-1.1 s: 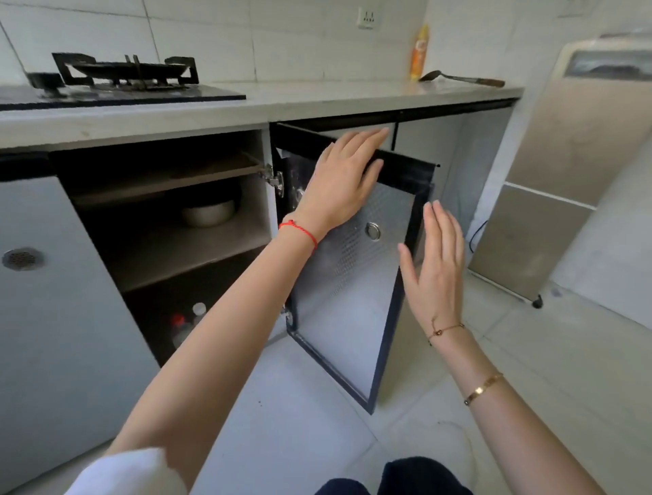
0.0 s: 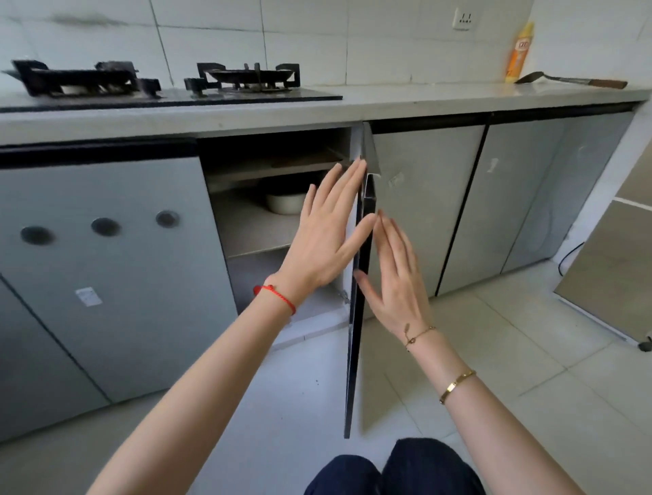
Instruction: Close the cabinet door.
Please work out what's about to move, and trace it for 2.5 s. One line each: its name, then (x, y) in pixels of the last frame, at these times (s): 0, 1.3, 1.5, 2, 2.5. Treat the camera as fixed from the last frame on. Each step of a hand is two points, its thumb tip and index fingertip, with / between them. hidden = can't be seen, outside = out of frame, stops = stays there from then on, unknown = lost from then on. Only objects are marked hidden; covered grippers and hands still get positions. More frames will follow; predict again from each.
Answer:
gray cabinet door with round vents: (359, 281) (301, 225) stops
left hand: (371, 212)/(360, 166) (178, 231)/(163, 194) (175, 229)/(157, 194) (164, 229)/(148, 192) (156, 229)/(142, 191)
right hand: (358, 263)/(382, 221) (215, 202)/(214, 171) (214, 200)/(214, 169) (212, 204)/(213, 170) (203, 212)/(204, 182)

